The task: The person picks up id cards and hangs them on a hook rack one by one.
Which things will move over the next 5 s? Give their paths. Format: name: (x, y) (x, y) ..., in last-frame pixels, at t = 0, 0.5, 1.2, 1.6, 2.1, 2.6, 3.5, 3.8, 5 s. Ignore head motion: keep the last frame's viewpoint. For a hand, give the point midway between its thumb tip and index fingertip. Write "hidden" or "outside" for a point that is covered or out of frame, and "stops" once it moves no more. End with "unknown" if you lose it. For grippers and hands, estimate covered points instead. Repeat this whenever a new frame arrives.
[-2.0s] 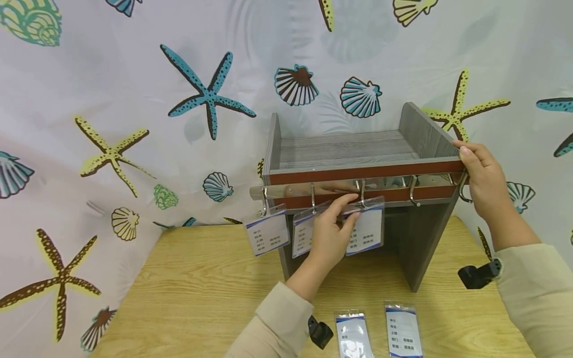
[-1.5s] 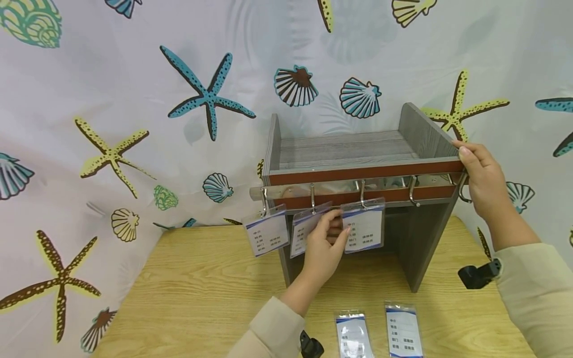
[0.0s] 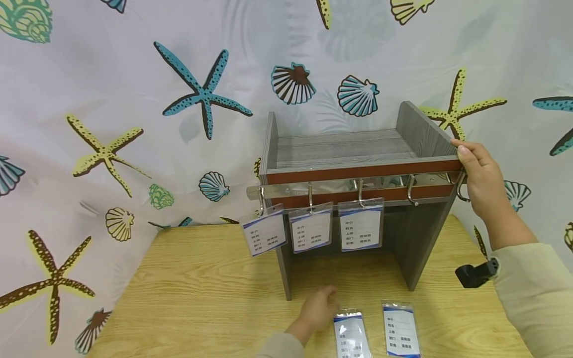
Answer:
ID card in clear sleeve: (352, 336) (352, 336) (352, 335) (353, 334) (354, 333) (354, 329) (368, 316) (378, 304) (407, 251)
left hand: (318, 285) (319, 293) (322, 303) (321, 304) (320, 299) (324, 294) (339, 275) (348, 263) (377, 217)

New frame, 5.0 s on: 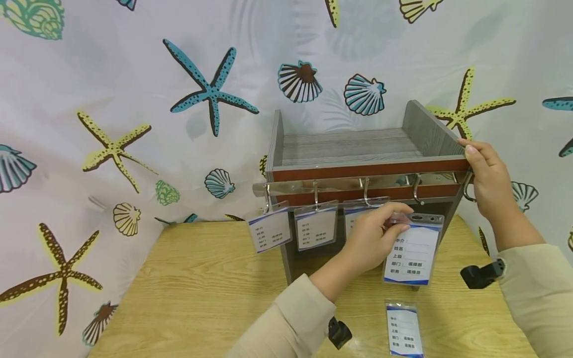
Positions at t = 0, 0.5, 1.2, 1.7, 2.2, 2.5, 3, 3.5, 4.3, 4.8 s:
ID card in clear sleeve: (413, 250) (423, 239) (424, 239) (422, 237) (414, 230) (413, 224) (412, 218) stops
left hand: (383, 215) (391, 204) (391, 201) (392, 202) (389, 200) (388, 199) (379, 203) (366, 215) (312, 191) (272, 165)
right hand: (428, 147) (429, 148) (429, 148) (429, 148) (429, 147) (428, 147) (427, 147) (431, 148) (438, 208) (410, 247)

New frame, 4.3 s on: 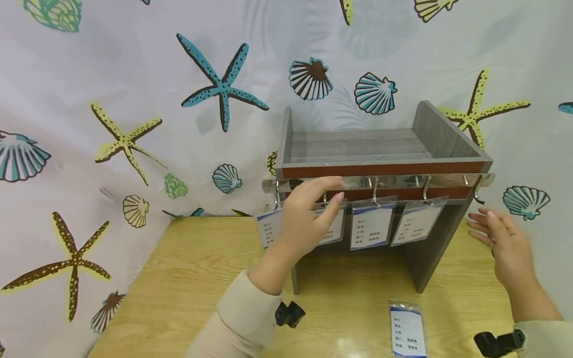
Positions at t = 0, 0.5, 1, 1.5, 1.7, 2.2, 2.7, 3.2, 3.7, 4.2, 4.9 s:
ID card in clear sleeve: (407, 330) (407, 330) (407, 330) (408, 329) (408, 330) (407, 332) (406, 333) (414, 329) (421, 313) (429, 297) (442, 274)
left hand: (322, 189) (283, 161) (277, 155) (278, 156) (277, 157) (278, 160) stops
right hand: (448, 210) (417, 248) (394, 275) (385, 291) (381, 296) (380, 304) (382, 308) (398, 299) (400, 279) (410, 264) (425, 242)

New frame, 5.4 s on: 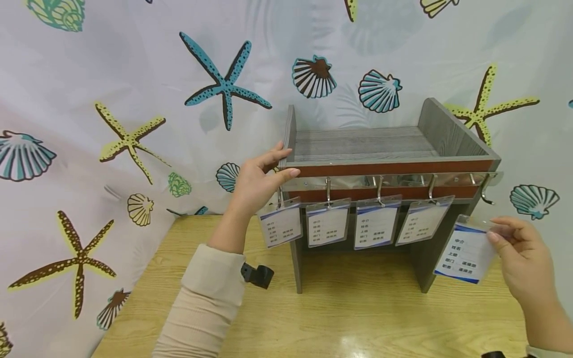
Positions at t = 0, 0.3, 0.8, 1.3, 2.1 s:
ID card in clear sleeve: (468, 250) (476, 234) (478, 234) (481, 238) (475, 229)
right hand: (454, 220) (464, 207) (465, 200) (461, 202) (456, 200)

